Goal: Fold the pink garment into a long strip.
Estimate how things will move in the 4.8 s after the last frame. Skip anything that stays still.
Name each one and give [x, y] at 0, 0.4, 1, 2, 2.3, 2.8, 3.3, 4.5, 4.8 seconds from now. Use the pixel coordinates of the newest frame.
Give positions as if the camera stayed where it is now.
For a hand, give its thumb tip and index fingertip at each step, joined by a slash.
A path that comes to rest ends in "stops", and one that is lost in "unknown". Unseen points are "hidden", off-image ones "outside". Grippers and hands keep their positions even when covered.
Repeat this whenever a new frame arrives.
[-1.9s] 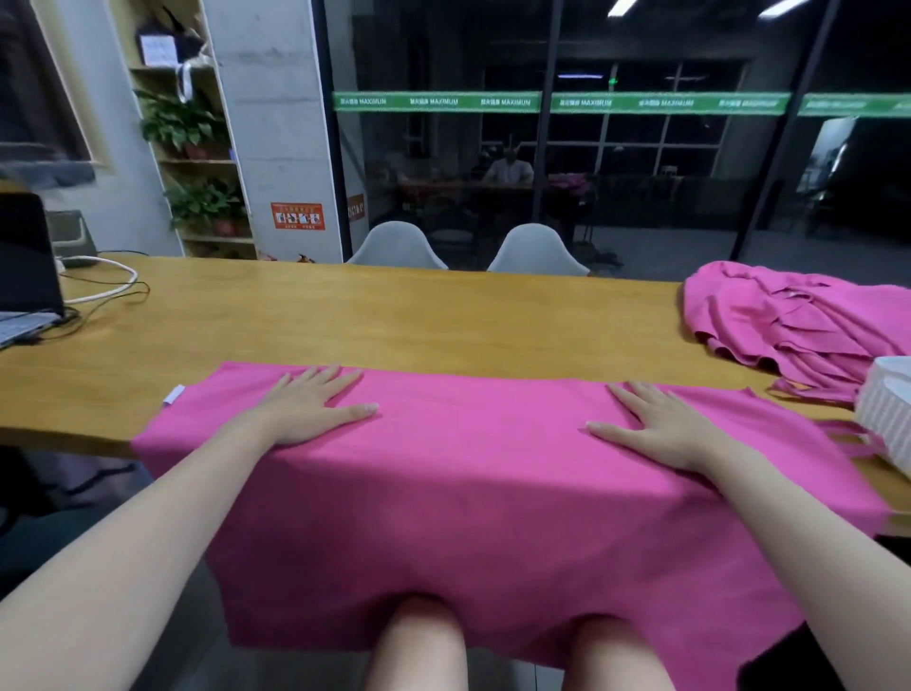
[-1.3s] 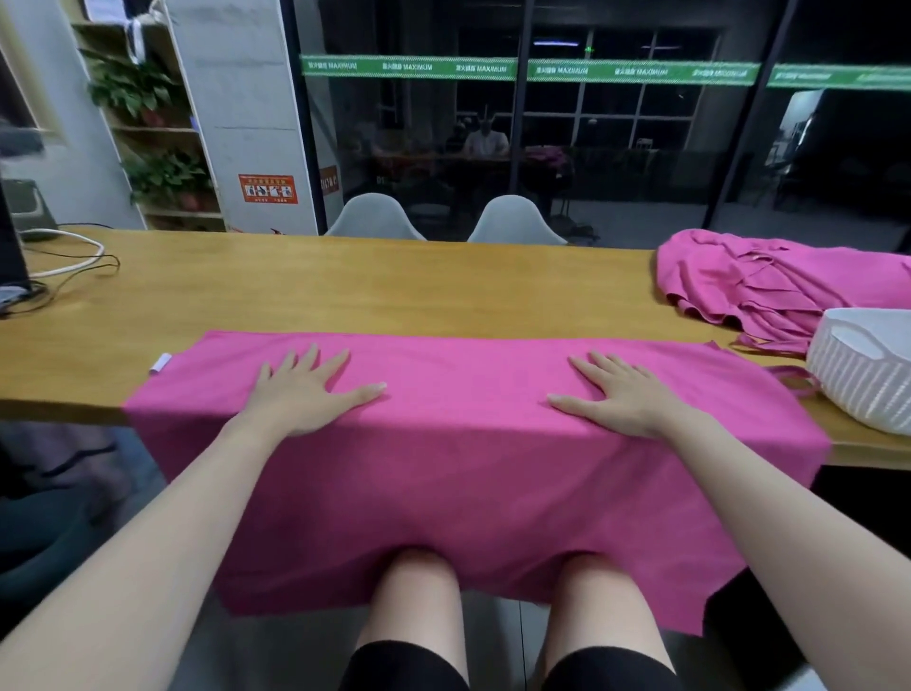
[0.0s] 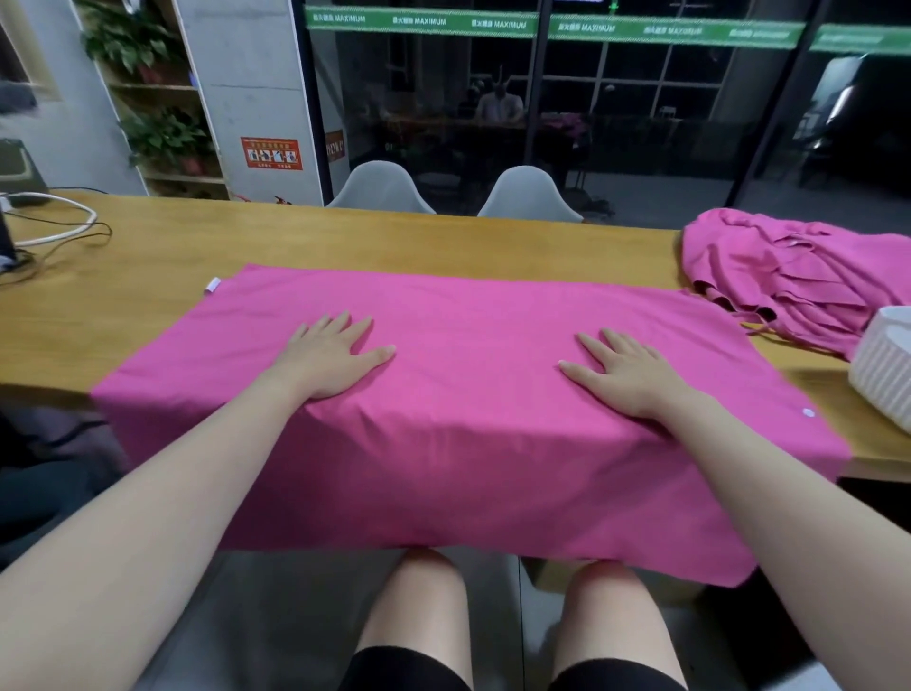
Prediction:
pink garment with white tag: [477, 406] [471, 377] [469, 332] [481, 326] [481, 309] [476, 288] [453, 297] [453, 297] [436, 304]
left hand: [392, 348]/[368, 316] [393, 313]/[370, 289] [408, 264]/[385, 264] [439, 354]/[393, 320] [437, 338]/[395, 305] [466, 326]/[445, 313] [512, 358]/[479, 321] [205, 412]/[211, 365] [143, 404]/[164, 389]
right hand: [563, 365]/[581, 334] [542, 325]/[559, 302] [535, 274]/[546, 261] [539, 371]/[558, 333] [529, 353]/[550, 319] [512, 331]/[519, 313] [688, 369]/[714, 349] [417, 432]/[431, 378] [434, 423]/[436, 404]

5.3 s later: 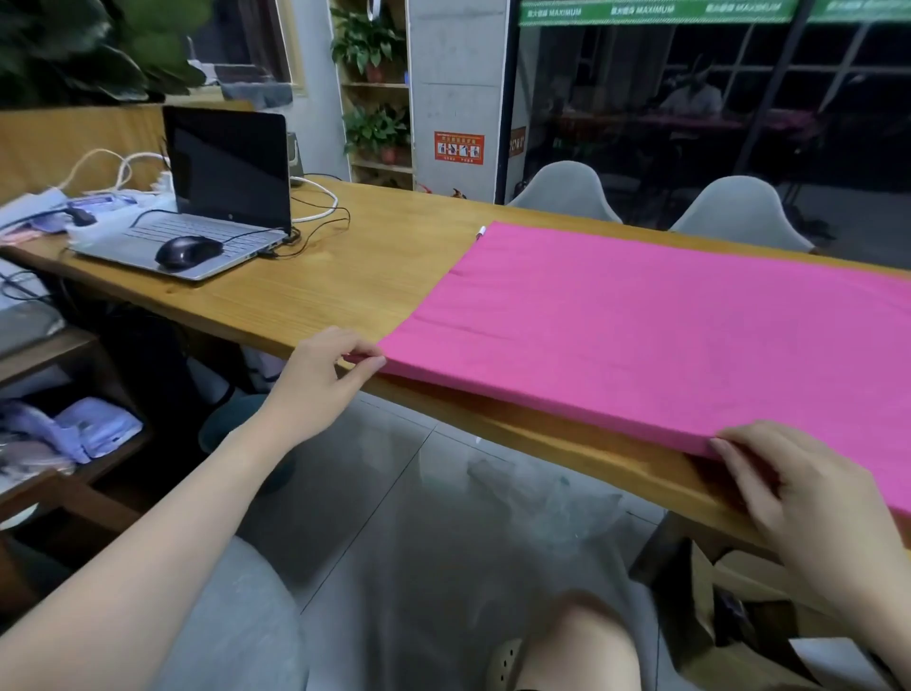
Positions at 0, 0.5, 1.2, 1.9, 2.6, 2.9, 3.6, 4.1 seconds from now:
pink garment with white tag: [697, 335] [704, 321] [691, 320] [689, 353] [673, 352] [669, 349] [690, 354] [680, 359]
left hand: [380, 362]/[385, 362] [440, 259]/[433, 271] [469, 273]/[456, 282] [438, 284]/[427, 297] [458, 276]/[445, 270] [659, 373]/[670, 355] [569, 326]/[542, 298] [769, 414]/[741, 365]
right hand: [724, 439]/[722, 445] [708, 317]/[709, 324] [678, 323]/[688, 331] [708, 341]/[717, 349] [675, 336]/[692, 339] [677, 335]/[689, 339] [698, 345]/[701, 333] [876, 413]/[886, 400]

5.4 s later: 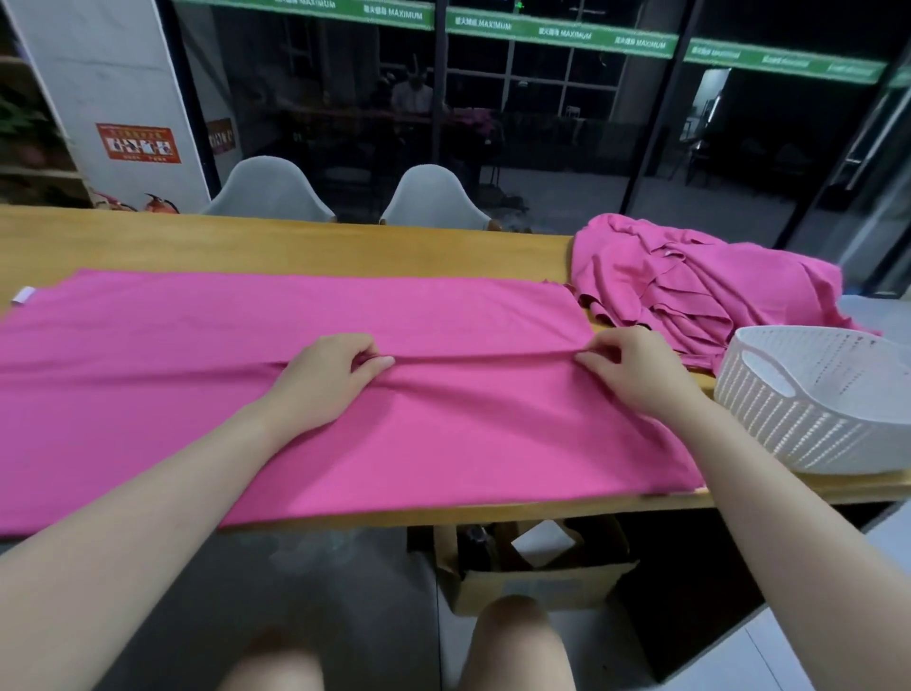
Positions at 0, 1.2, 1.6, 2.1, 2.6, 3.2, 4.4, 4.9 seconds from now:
pink garment with white tag: [342, 385] [285, 407] [280, 405] [322, 378] [329, 390] [317, 412] [350, 402] [344, 401]
left hand: [388, 360]/[371, 376] [279, 385]/[263, 393] [262, 364]/[251, 365] [293, 292]/[283, 298] [293, 320]/[285, 324] [271, 310]/[264, 317] [307, 297]/[301, 303] [303, 293]/[300, 296]
right hand: [579, 357]/[585, 366] [588, 384]/[612, 390] [606, 355]/[610, 356] [555, 302]/[560, 303] [552, 318]/[561, 321] [586, 297]/[591, 303] [553, 304]/[559, 310] [544, 300]/[554, 305]

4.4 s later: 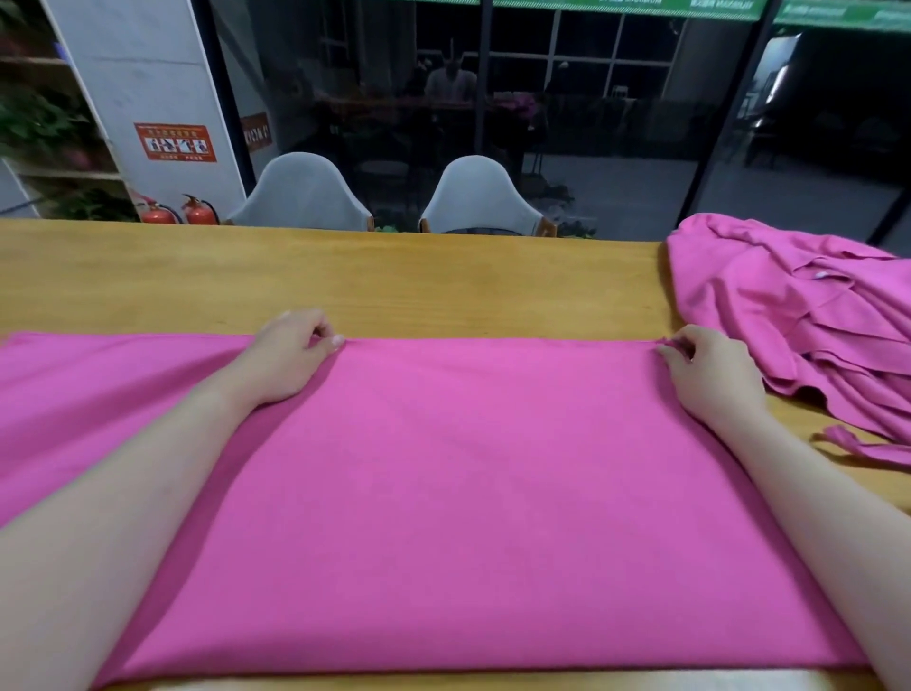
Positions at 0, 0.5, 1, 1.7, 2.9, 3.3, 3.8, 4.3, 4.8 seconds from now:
pink garment with white tag: [391, 484] [384, 483] [370, 480] [346, 476] [333, 469] [358, 459] [430, 491] [441, 532] [336, 538]
left hand: [338, 342]/[330, 351] [333, 337]/[329, 341] [470, 419]/[468, 357] [428, 391]/[396, 335] [461, 634]/[390, 466] [199, 536]/[198, 452] [223, 565]/[206, 470] [27, 561]/[6, 484] outside
right hand: [664, 352]/[672, 360] [650, 345]/[665, 352] [652, 333]/[684, 337] [594, 366]/[617, 341] [655, 503]/[675, 463] [396, 478]/[446, 433] [480, 508]/[506, 433] [390, 540]/[417, 450] [51, 474]/[121, 486]

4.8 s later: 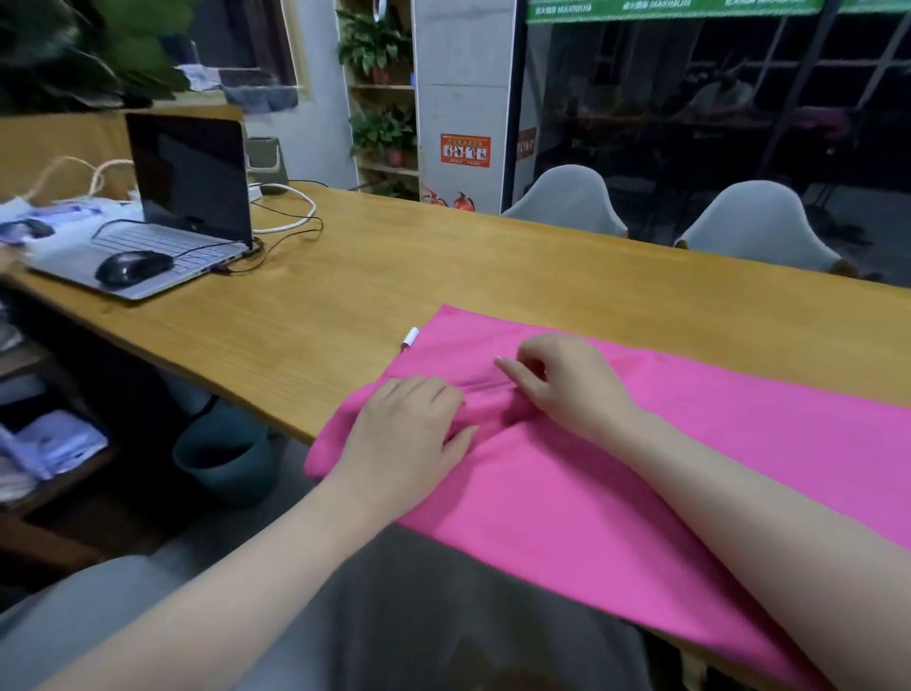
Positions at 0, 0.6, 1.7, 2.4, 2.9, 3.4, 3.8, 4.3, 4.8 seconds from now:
pink garment with white tag: [669, 477] [639, 474] [618, 453] [671, 484] [723, 494] [723, 494] [739, 509] [753, 497] [724, 504]
left hand: [470, 428]/[450, 416] [429, 401]/[424, 398] [431, 305]/[423, 316] [434, 314]/[427, 319] [551, 372]/[562, 358] [459, 331]/[445, 302] [536, 562]/[522, 470] [509, 485]/[501, 414] [425, 415]/[415, 372]
right hand: [500, 361]/[531, 383] [488, 392]/[497, 386] [531, 327]/[539, 337] [573, 365]/[577, 364] [589, 395]/[594, 351] [598, 389]/[605, 354] [563, 587]/[566, 475] [543, 531]/[559, 434] [517, 549]/[549, 439]

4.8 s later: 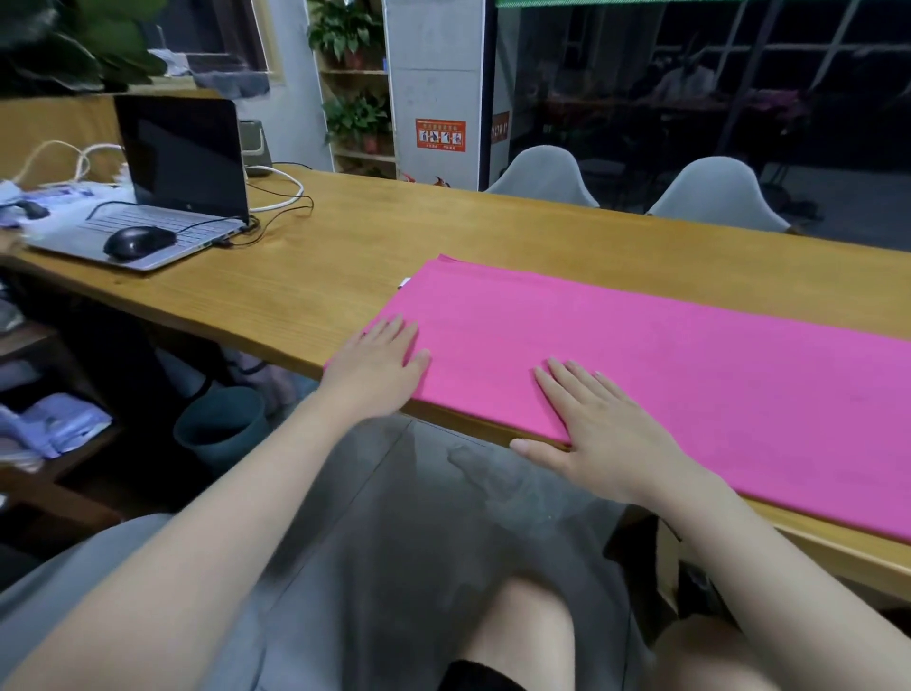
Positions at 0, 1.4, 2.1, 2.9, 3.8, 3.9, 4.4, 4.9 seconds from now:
pink garment with white tag: [676, 388] [632, 378] [634, 335] [640, 328] [659, 392] [659, 390] [659, 391] [651, 392]
left hand: [430, 350]/[418, 318] [343, 371]/[353, 361] [374, 259]/[380, 261] [423, 262]/[413, 274] [408, 280]/[394, 296] [407, 280]/[393, 297] [411, 286]/[394, 297] [571, 356]/[579, 331]
right hand: [517, 438]/[538, 360] [558, 439]/[557, 433] [622, 307]/[637, 321] [597, 290]/[614, 304] [605, 330]/[629, 348] [610, 319]/[633, 337] [604, 330]/[631, 341] [606, 328]/[630, 339]

